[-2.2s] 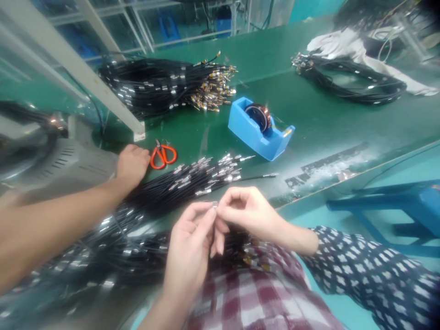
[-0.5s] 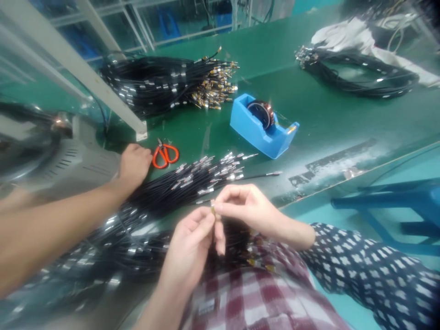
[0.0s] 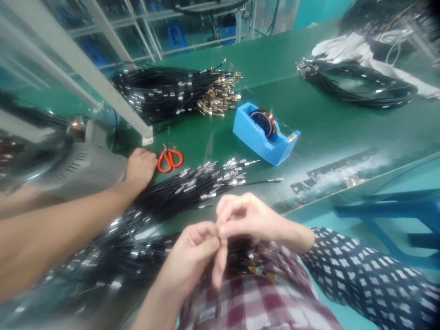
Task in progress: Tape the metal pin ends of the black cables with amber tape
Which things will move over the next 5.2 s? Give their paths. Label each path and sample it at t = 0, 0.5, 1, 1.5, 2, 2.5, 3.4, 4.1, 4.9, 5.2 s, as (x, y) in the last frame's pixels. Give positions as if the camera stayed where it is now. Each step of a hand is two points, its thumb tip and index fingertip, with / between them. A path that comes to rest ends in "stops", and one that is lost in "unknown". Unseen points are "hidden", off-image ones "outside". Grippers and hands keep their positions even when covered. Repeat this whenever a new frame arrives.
small bunch of black cables with metal pins: hidden hidden (213, 200) (217, 207) (212, 214) (203, 214) (197, 214) (188, 221) (177, 223) (179, 224)
left hand: (226, 236)/(224, 249) (191, 210)/(198, 205) (175, 208)/(177, 204) (199, 215)/(199, 201) (220, 207)/(219, 207) (208, 210)/(202, 214) (173, 202)/(193, 206) (200, 214)/(202, 222) (204, 215)/(197, 217) (206, 216)/(200, 222)
right hand: (216, 238)/(220, 232) (224, 195)/(221, 196) (222, 210)/(221, 209) (203, 223)/(206, 229) (206, 244)/(214, 252) (198, 235)/(208, 222) (199, 217)/(207, 218) (192, 243)/(211, 232) (203, 221)/(205, 218) (200, 212)/(205, 217)

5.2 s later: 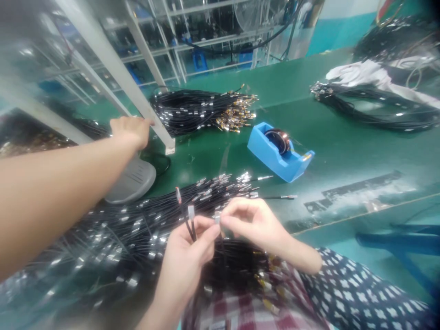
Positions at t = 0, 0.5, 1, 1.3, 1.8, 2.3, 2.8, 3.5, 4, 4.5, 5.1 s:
small bunch of black cables with metal pins: (199, 229) (200, 228) (201, 228) (203, 231) (200, 227) (205, 226) (215, 225) (223, 222) (227, 218) (223, 216) (228, 220)
left hand: (224, 224)/(217, 230) (226, 226)/(221, 232) (226, 228)/(221, 234) (230, 230)/(225, 236) (226, 225)/(219, 233) (230, 226)/(225, 233) (238, 223)/(234, 233) (241, 229)/(240, 227) (230, 221)/(232, 219) (227, 218)/(230, 225) (230, 224)/(234, 237)
right hand: (218, 220)/(222, 226) (222, 214)/(227, 222) (219, 230)/(220, 228) (222, 231)/(221, 228) (220, 223)/(218, 224) (230, 197)/(224, 209) (207, 214)/(210, 204) (222, 210)/(222, 203) (225, 207)/(228, 199) (241, 190)/(230, 207) (229, 221)/(233, 226)

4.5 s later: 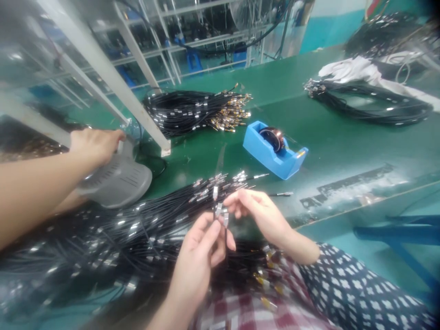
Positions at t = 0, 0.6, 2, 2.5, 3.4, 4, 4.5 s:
red-handled scissors: hidden hidden hidden (199, 161) (200, 148) (321, 227) (312, 239)
small bunch of black cables with metal pins: (219, 215) (224, 220) (222, 218) (215, 222) (213, 226) (251, 240) (259, 251)
left hand: (223, 217)/(226, 224) (227, 223)/(231, 236) (234, 226)/(231, 236) (235, 229)/(230, 236) (236, 237)/(232, 247) (264, 247)/(263, 256) (265, 255)/(266, 267)
right hand: (236, 189)/(226, 206) (224, 221)/(229, 225) (224, 208)/(227, 212) (217, 216)/(231, 220) (209, 160)/(210, 163) (314, 240)/(318, 226) (303, 244)/(325, 237)

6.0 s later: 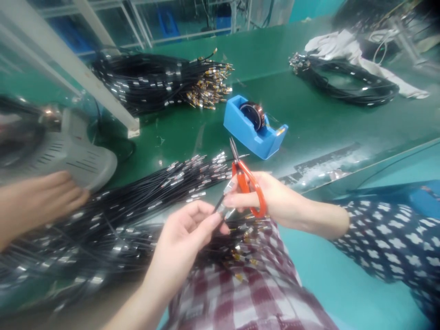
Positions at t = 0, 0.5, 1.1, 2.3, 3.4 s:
red-handled scissors: (244, 181) (245, 183) (245, 185) (189, 141) (184, 134)
small bunch of black cables with metal pins: (221, 206) (223, 208) (219, 205) (215, 213) (195, 200)
left hand: (222, 213)/(219, 223) (222, 214)/(217, 225) (221, 212)/(217, 224) (214, 223)/(212, 233) (206, 200)/(208, 213)
right hand: (222, 204)/(231, 196) (225, 212)/(231, 196) (225, 215)/(234, 202) (183, 144)/(186, 137) (208, 210)/(210, 204)

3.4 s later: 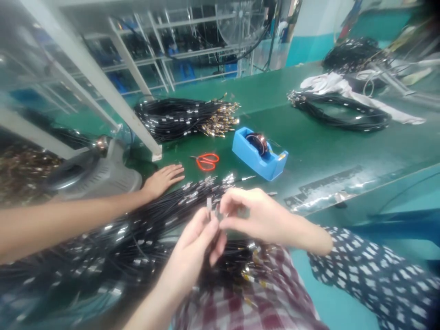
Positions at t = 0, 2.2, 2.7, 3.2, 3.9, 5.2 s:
piece of amber tape: hidden (281, 156) (281, 156) (281, 156) (233, 223) (221, 200)
right hand: (222, 223)/(224, 218) (282, 157)/(282, 162) (283, 157)/(284, 163) (287, 160)/(286, 164) (234, 220)/(237, 230) (216, 206)/(220, 201)

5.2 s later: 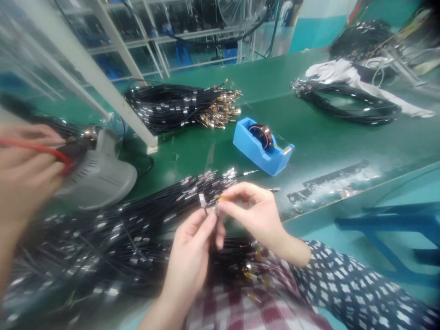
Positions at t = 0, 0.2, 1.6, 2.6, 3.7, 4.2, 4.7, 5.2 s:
small bunch of black cables with metal pins: (209, 210) (182, 209) (194, 227) (197, 228) (193, 223) (193, 226) (189, 232) (202, 228)
piece of amber tape: (223, 198) (227, 192) (210, 216) (212, 216) (208, 213) (208, 217) (207, 222) hidden
left hand: (220, 211)/(224, 214) (200, 206)/(202, 212) (216, 223)/(210, 212) (218, 222)/(213, 213) (215, 220)/(207, 228) (213, 220)/(214, 230) (217, 227)/(213, 235) (225, 241)/(227, 240)
right hand: (217, 205)/(222, 199) (218, 207)/(225, 194) (210, 221)/(215, 222) (208, 219)/(220, 223) (210, 209)/(215, 214) (206, 214)/(212, 220) (207, 220)/(213, 221) (235, 202)/(231, 222)

